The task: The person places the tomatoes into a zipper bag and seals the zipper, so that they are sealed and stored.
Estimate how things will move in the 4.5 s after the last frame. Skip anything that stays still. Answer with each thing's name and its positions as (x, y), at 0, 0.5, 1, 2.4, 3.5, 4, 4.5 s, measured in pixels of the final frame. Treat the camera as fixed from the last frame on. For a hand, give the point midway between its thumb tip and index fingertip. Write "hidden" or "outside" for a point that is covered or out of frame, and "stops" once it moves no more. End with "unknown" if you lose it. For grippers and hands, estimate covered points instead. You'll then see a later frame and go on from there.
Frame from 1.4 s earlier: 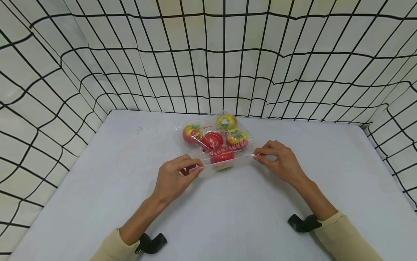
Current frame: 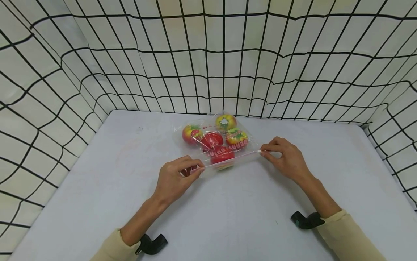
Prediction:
clear zipper bag of tomatoes: (218, 143) (218, 143) (217, 143) (219, 145) (225, 148) stops
left hand: (196, 169) (195, 169) (195, 170) (209, 174) (208, 152) (210, 153) (210, 155)
right hand: (253, 153) (257, 152) (259, 150) (244, 152) (247, 154) (248, 153) (249, 151)

